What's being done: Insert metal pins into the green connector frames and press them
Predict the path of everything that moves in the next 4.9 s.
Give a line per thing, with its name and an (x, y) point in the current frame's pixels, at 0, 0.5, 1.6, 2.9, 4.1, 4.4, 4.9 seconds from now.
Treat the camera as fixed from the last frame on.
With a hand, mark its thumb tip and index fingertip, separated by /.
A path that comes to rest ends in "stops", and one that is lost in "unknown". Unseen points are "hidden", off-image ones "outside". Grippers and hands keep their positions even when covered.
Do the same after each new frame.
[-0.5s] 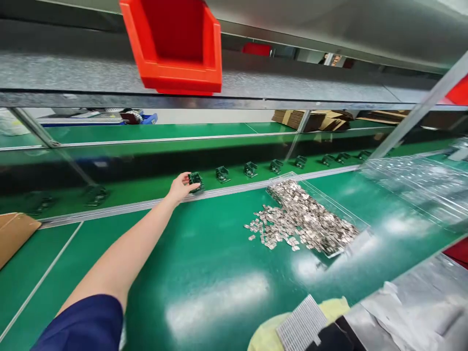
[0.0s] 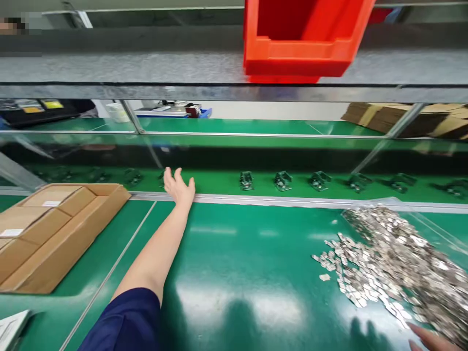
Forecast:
green connector frame: (165, 178) hidden (232, 246) outside outside outside outside

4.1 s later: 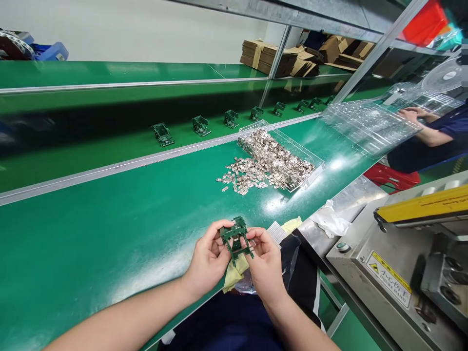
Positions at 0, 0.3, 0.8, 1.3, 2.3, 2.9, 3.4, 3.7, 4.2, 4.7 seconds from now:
green connector frame: (236, 238) (238, 242) (272, 236) (288, 226) (289, 228) (287, 227) (286, 225) (293, 235) (307, 251) (309, 257)
left hand: (236, 241)/(234, 227) (240, 245)/(236, 230) (279, 241)/(264, 225) (292, 231)/(280, 215) (292, 233)/(282, 215) (290, 232)/(280, 215) (290, 230)/(279, 215) (293, 240)/(287, 223) (305, 256)/(302, 238) (309, 261)/(306, 244)
right hand: (242, 238)/(247, 239) (243, 242)/(252, 244) (288, 258)/(283, 257) (281, 248)/(275, 254) (279, 249)/(277, 256) (277, 250)/(274, 255) (279, 262)/(272, 253) (316, 262)/(313, 264) (309, 255)/(307, 256) (316, 259)/(322, 261)

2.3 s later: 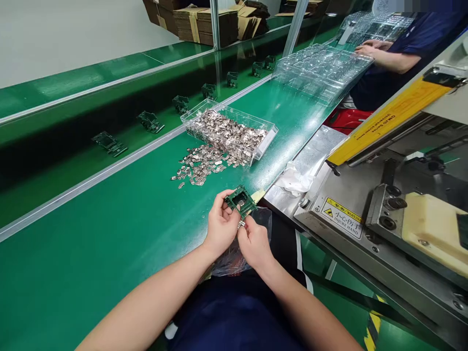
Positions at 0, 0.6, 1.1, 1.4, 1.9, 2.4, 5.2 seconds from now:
green connector frame: outside outside outside outside outside outside (72, 163)
green connector frame: (241, 203) (239, 202) (237, 201) (242, 210) (252, 221) (253, 226) hidden
left hand: (244, 207)/(233, 193) (242, 207)/(232, 192) (240, 205)/(230, 193) (242, 214)/(235, 199) (250, 227)/(245, 211) (253, 231)/(250, 214) (74, 159)/(47, 156)
right hand: (243, 225)/(242, 232) (245, 226)/(243, 231) (251, 236)/(244, 230) (269, 227)/(270, 229) (254, 224)/(252, 226) (259, 226)/(268, 226) (230, 179)/(229, 173)

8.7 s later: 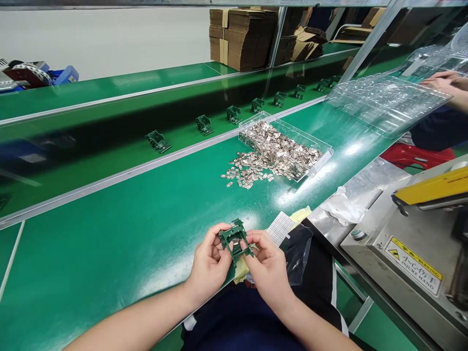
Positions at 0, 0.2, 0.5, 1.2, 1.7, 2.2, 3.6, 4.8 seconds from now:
left hand: (234, 245)/(230, 229) (235, 248)/(232, 233) (236, 248)/(233, 234) (297, 220)/(285, 207) (297, 221)/(286, 207) (296, 223)/(286, 207) (293, 221)/(283, 206) (309, 245)/(303, 226)
right hand: (242, 245)/(243, 246) (243, 247)/(244, 249) (241, 248)/(252, 248) (289, 238)/(283, 246) (287, 237)/(284, 249) (288, 240)/(283, 247) (286, 242)/(279, 246) (309, 239)/(310, 244)

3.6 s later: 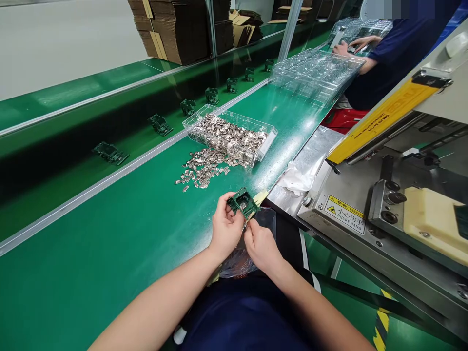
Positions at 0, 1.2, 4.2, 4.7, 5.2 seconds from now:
green connector frame: (462, 220) (462, 220) (89, 170) (90, 164) (90, 164)
left hand: (245, 208)/(236, 196) (253, 229)/(247, 212) (89, 168)/(69, 163) outside outside
right hand: (248, 228)/(244, 233) (254, 222)/(258, 226) (250, 195)/(248, 189) (201, 173)/(208, 174) (184, 207)/(195, 204)

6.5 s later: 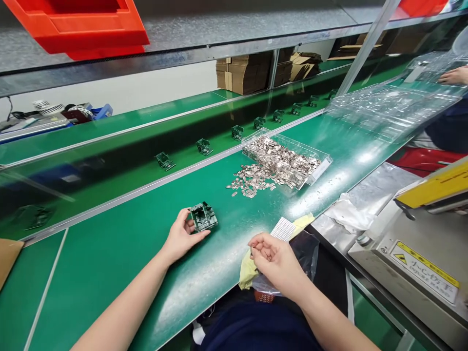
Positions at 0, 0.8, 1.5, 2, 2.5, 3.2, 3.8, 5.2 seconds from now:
green connector frame: (203, 216) (237, 222) (252, 238) (253, 241) (248, 242) (257, 254) (290, 212) (292, 215)
left hand: (210, 230)/(202, 213) (251, 237)/(233, 224) (254, 247)/(246, 225) (250, 244)/(247, 230) (248, 242)/(243, 232) (260, 252)/(251, 239) (302, 217)/(287, 208) (302, 218)/(287, 208)
right hand: (250, 250)/(248, 248) (255, 243)/(256, 241) (261, 243)/(268, 238) (260, 242)/(266, 240) (256, 243)/(259, 245) (270, 253)/(274, 259) (289, 250)/(288, 245) (317, 252)/(312, 253)

